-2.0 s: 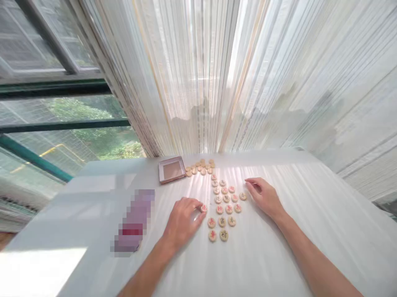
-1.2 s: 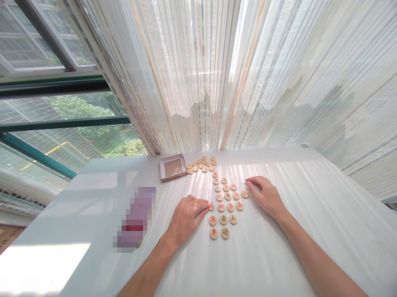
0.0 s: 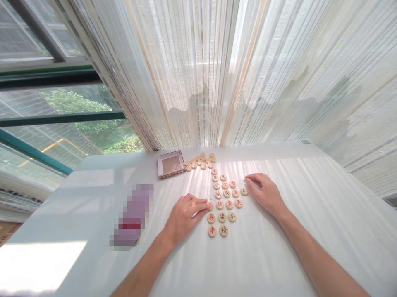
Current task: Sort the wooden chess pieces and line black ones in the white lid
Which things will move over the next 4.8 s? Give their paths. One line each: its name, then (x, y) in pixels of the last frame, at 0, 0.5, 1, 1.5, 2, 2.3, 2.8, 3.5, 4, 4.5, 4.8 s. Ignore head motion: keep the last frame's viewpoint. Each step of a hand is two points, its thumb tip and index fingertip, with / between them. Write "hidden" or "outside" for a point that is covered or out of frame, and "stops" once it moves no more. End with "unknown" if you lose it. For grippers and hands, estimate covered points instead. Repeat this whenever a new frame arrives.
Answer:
round wooden chess piece with red character: (212, 155) (212, 155) (212, 155) (212, 155) (212, 155) (212, 155) (212, 155) (212, 155) (216, 155) (219, 154) (221, 154)
left hand: (206, 210)/(211, 206) (210, 216)/(213, 207) (210, 215)/(214, 207) (209, 216)/(214, 207) (209, 215)/(213, 206) (209, 214)/(214, 206) (198, 201)/(204, 196) (202, 169)/(206, 167) (217, 152)/(215, 148) unknown

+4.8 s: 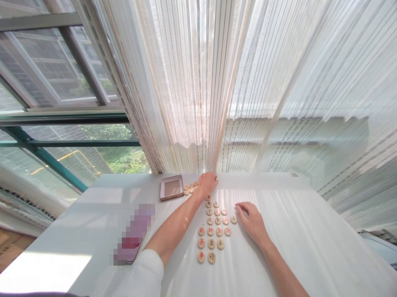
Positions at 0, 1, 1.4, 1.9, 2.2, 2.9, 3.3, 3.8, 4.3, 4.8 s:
round wooden chess piece with red character: (216, 181) (207, 230) (207, 232) (208, 233) stops
left hand: (220, 180)/(218, 175) (207, 234)/(206, 229) (209, 236)/(207, 234) (205, 236)/(209, 230) (203, 236)/(207, 232) (205, 238)/(206, 231) (206, 240)/(208, 235) (206, 240)/(208, 232) (209, 242)/(207, 234) (207, 242)/(210, 230)
right hand: (238, 206)/(236, 207) (213, 236)/(207, 228) (212, 241)/(205, 233) (216, 236)/(208, 230) (213, 240)/(207, 231) (214, 235)/(207, 225) (210, 237)/(206, 227) (213, 234)/(210, 232) stops

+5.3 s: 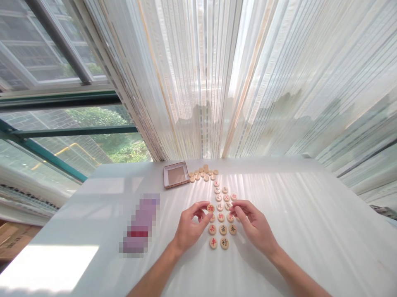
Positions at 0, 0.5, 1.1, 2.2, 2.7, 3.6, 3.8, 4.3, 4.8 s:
round wooden chess piece with red character: (211, 209) (220, 220) (222, 224) (220, 220) (218, 224) (219, 223) (219, 223) (219, 221) (222, 223)
left hand: (210, 213)/(209, 205) (220, 226)/(221, 216) (222, 232)/(223, 221) (220, 228)/(221, 217) (220, 226)/(219, 221) (214, 220)/(217, 222) (216, 223)/(218, 219) (218, 226)/(220, 217) (221, 230)/(224, 217)
right hand: (237, 208)/(232, 206) (227, 221)/(222, 218) (224, 225)/(221, 224) (225, 225)/(220, 218) (224, 229)/(220, 223) (224, 229)/(220, 220) (224, 228)/(220, 219) (228, 224)/(222, 218) (224, 225)/(223, 222)

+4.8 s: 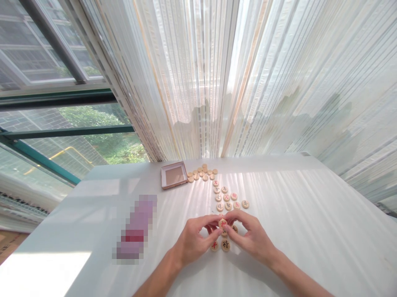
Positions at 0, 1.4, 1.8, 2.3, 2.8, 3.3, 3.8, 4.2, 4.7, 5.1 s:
left hand: (221, 231)/(225, 218) (219, 227)/(222, 214) (219, 223)/(222, 213) (222, 226)/(220, 220) (220, 223)/(220, 225) (220, 224)/(221, 212) (220, 229)/(222, 218) (220, 231)/(224, 220) (222, 235)/(227, 227) (221, 232)/(224, 220)
right hand: (225, 226)/(223, 223) (227, 224)/(220, 215) (226, 225)/(220, 218) (226, 230)/(219, 223) (224, 232)/(219, 225) (226, 225)/(222, 215) (228, 221)/(223, 220) (226, 226)/(224, 222) (226, 225)/(229, 230) (227, 222)/(224, 225)

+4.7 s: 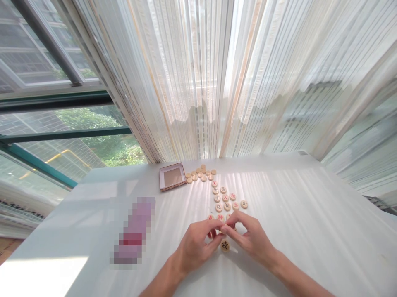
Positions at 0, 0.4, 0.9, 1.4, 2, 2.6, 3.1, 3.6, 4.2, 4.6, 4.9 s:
round wooden chess piece with red character: (222, 229) (221, 224) (221, 226) (201, 203) (203, 209) (210, 208) stops
left hand: (222, 235)/(226, 227) (220, 233)/(223, 220) (222, 234)/(223, 223) (201, 208)/(202, 200) (203, 212)/(205, 208) (197, 215)/(213, 208) (196, 216)/(212, 208) (197, 216)/(212, 208) (197, 212)/(209, 202) (197, 208)/(205, 202) (197, 208)/(204, 203)
right hand: (225, 225)/(228, 230) (226, 223)/(223, 225) (225, 223)/(223, 226) (245, 198)/(242, 197) (249, 191)/(247, 191) (247, 192)/(244, 192) (247, 192)/(245, 192) (247, 192)/(245, 192) (246, 191)/(243, 189) (225, 175)/(214, 171) (225, 174)/(214, 168)

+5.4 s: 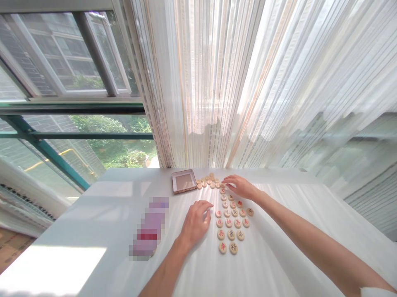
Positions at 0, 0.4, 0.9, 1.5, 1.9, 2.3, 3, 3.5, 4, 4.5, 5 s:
round pale wooden chess piece: (223, 182) (231, 183) (230, 198) (232, 213) (228, 219) (225, 221) (228, 224) (221, 217) (228, 220) (229, 223) (228, 223)
left hand: (208, 212)/(214, 208) (208, 211)/(214, 208) (213, 212)/(217, 209) (215, 214)/(218, 213) (224, 226)/(225, 217) (228, 229)/(226, 221) (226, 226)/(227, 225) (222, 219)/(222, 216) (227, 223)/(225, 221) (229, 225)/(226, 223) (227, 223)/(227, 222)
right hand: (228, 185)/(221, 184) (232, 184)/(229, 185) (232, 200)/(227, 198) (237, 216)/(230, 210) (233, 225)/(226, 216) (233, 230)/(225, 220) (233, 229)/(229, 225) (245, 217)/(241, 216) (234, 231)/(230, 222) stops

